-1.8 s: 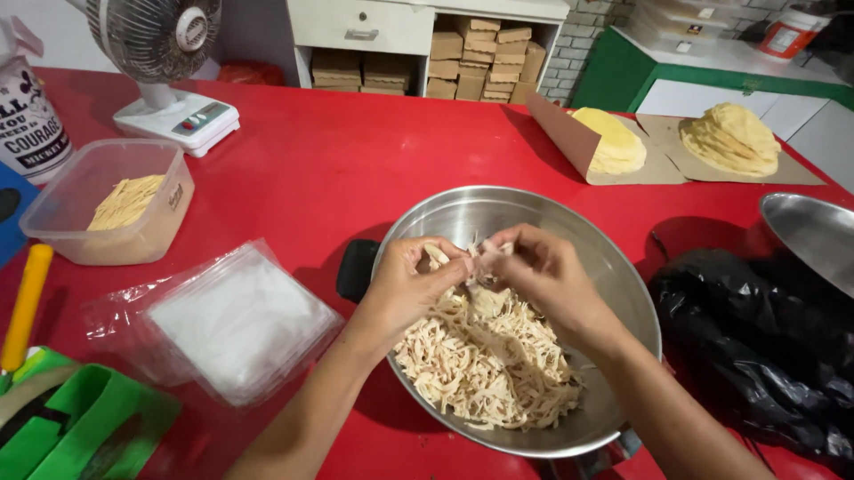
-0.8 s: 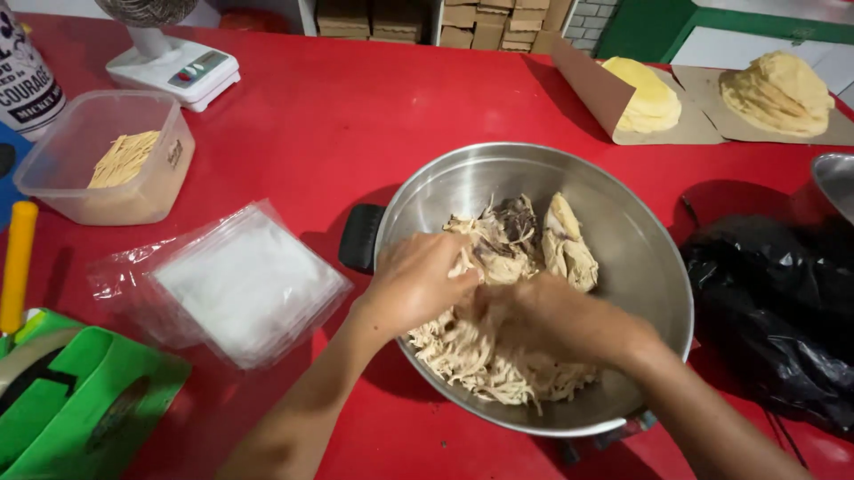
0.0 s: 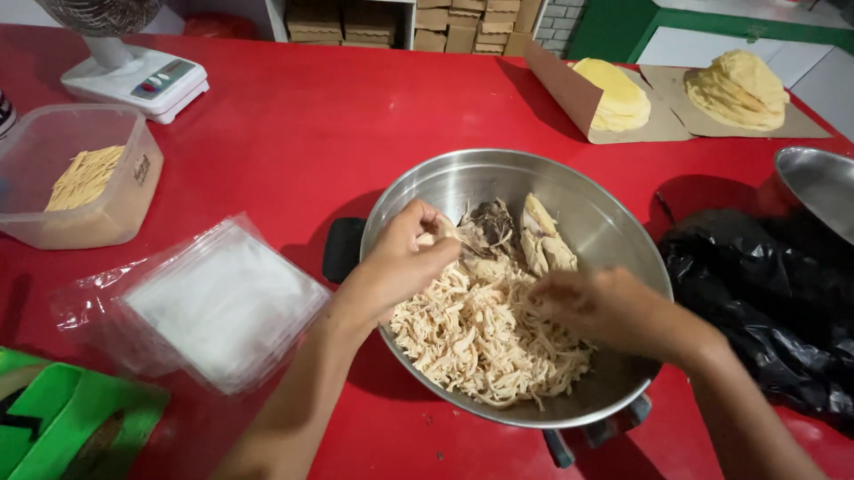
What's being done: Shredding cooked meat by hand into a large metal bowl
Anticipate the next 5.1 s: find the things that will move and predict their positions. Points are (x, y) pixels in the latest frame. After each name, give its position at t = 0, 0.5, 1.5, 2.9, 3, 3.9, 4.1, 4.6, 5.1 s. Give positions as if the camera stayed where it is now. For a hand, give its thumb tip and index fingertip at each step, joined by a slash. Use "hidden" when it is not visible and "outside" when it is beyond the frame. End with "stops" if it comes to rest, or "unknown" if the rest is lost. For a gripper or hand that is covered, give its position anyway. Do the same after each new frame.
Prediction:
large steel pot with black handles: (515, 288) (512, 324) (507, 343) stops
piece of cooked chicken: (435, 235) (425, 274) (417, 245) (430, 258) (432, 256) (445, 257) (446, 257) (447, 268) (444, 261)
left hand: (454, 244)/(451, 236) (425, 302)/(420, 282) (439, 258)/(446, 245) (451, 269)/(445, 262) (458, 283)/(449, 281) (463, 289)/(453, 252) (464, 284)/(453, 243) (464, 287)/(456, 265) (442, 271)/(456, 247)
right hand: (544, 310)/(529, 302) (525, 414)/(550, 411) (427, 388)/(437, 380) (506, 235)/(495, 243) (469, 266)/(471, 255) (458, 290)/(460, 272) (466, 283)/(471, 270) (465, 285)/(469, 280) (477, 258)/(482, 261)

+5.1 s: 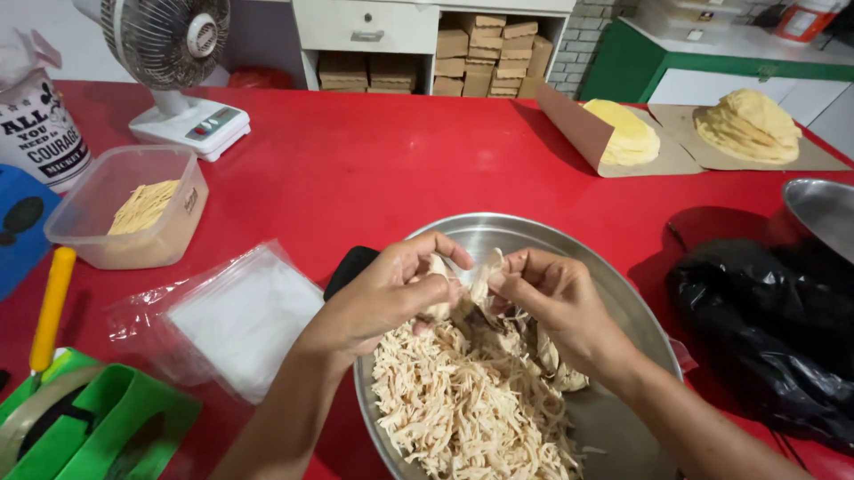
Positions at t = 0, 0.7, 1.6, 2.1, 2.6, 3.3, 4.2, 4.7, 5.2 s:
piece of cooked chicken: (456, 283) (444, 281) (445, 285) (453, 295) (445, 280) (453, 290) (448, 291) (436, 275) (444, 284)
left hand: (454, 292)/(468, 271) (462, 291)/(453, 283) (472, 303)/(465, 288) (473, 315)/(475, 297) (472, 295)/(466, 288) (481, 305)/(478, 291) (483, 312)/(478, 296) (475, 297)/(467, 267) (480, 300)/(468, 285)
right hand: (487, 280)/(491, 284) (507, 271)/(504, 270) (485, 290)/(488, 287) (480, 300)/(486, 279) (472, 298)/(471, 284) (474, 294)/(478, 291) (465, 314)/(472, 311) (485, 278)/(488, 282) (477, 295)/(477, 298)

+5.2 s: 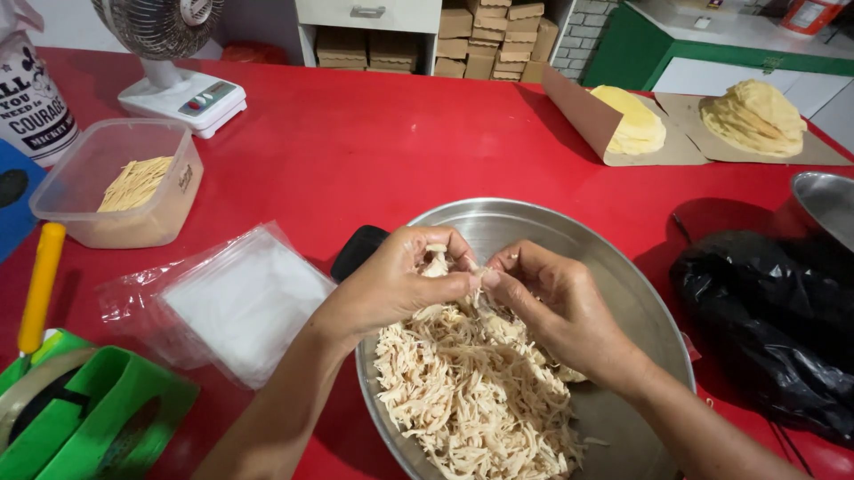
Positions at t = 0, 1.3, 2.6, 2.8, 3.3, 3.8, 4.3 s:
left hand: (489, 285)/(476, 269) (451, 264)/(475, 237) (487, 281)/(478, 268) (489, 286)/(477, 274) (481, 274)/(477, 260) (471, 266)/(469, 256) (490, 294)/(486, 284)
right hand: (485, 280)/(483, 283) (471, 294)/(482, 276) (482, 281)/(490, 278) (488, 290)/(496, 272) (479, 287)/(484, 270) (548, 232)/(549, 232) (482, 295)/(501, 268)

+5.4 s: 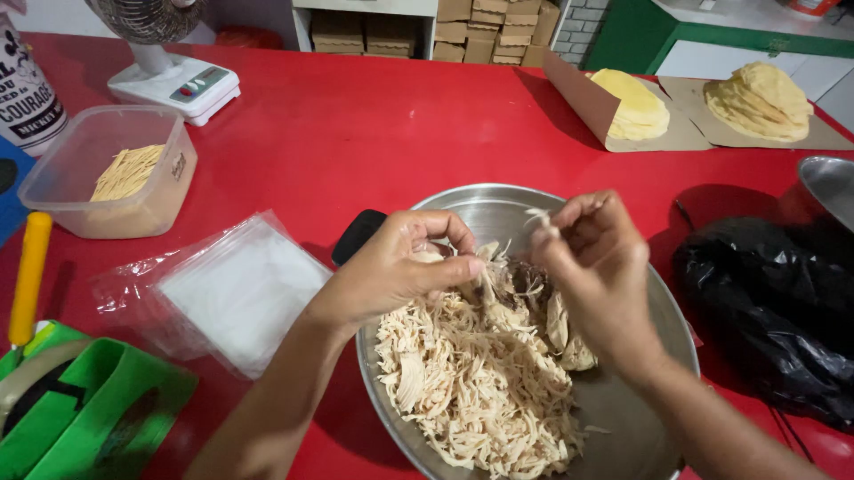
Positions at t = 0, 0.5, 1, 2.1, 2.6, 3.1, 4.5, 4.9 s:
piece of cooked chicken: (456, 257) (468, 268) (464, 253) (444, 245) (441, 263) (439, 257) hidden hidden
small chunk of cooked chicken: (410, 377) (410, 377) (410, 377) hidden (496, 247) (483, 254) (464, 257) (457, 254)
left hand: (483, 268)/(469, 263) (489, 280)/(478, 283) (484, 255)/(477, 261) (480, 250)/(478, 255) (495, 270)/(493, 270) (488, 269)/(484, 273) (492, 274)/(487, 260) (486, 277)/(481, 261)
right hand: (539, 235)/(558, 228) (501, 278)/(521, 255) (487, 270)/(494, 268) (424, 388)/(416, 363) (504, 265)/(504, 240) (500, 268)/(505, 250) (520, 236)/(527, 218) (491, 264)/(493, 261)

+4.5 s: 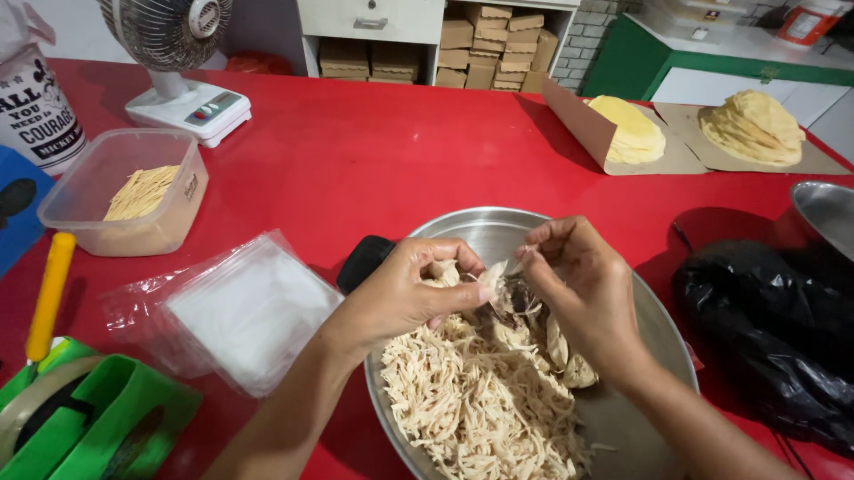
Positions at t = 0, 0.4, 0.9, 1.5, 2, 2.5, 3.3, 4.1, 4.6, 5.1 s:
left hand: (496, 295)/(492, 281) (490, 298)/(486, 282) (487, 282)/(485, 279) (488, 295)/(480, 285) (486, 294)/(477, 282) (490, 291)/(480, 284) (492, 295)/(481, 289) (495, 299)/(482, 285) (489, 281)/(475, 277) (486, 282)/(479, 283)
right hand: (523, 258)/(530, 241) (495, 285)/(498, 282) (493, 284)/(498, 278) (497, 285)/(509, 268) (483, 293)/(494, 273) (522, 261)/(503, 254) (498, 279)/(498, 279) (497, 289)/(500, 287) (489, 283)/(492, 282) (488, 282)/(486, 273)

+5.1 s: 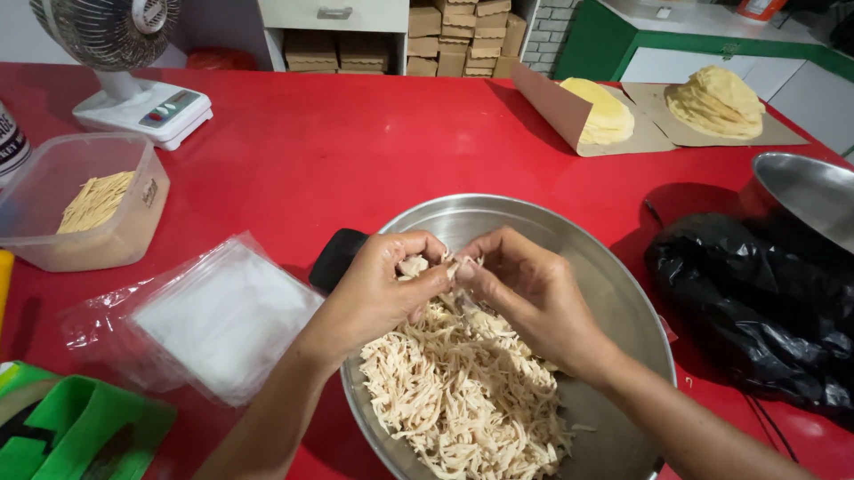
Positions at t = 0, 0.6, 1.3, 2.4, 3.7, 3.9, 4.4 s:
left hand: (459, 273)/(453, 275) (464, 282)/(452, 278) (469, 290)/(457, 281) (467, 290)/(455, 284) (457, 281)/(456, 282) (461, 291)/(458, 292) (453, 275)/(453, 262)
right hand: (461, 273)/(459, 264) (468, 283)/(484, 243) (487, 270)/(490, 264) (479, 276)/(484, 265) (467, 282)/(478, 289) (477, 292)/(484, 295) (472, 279)/(472, 284)

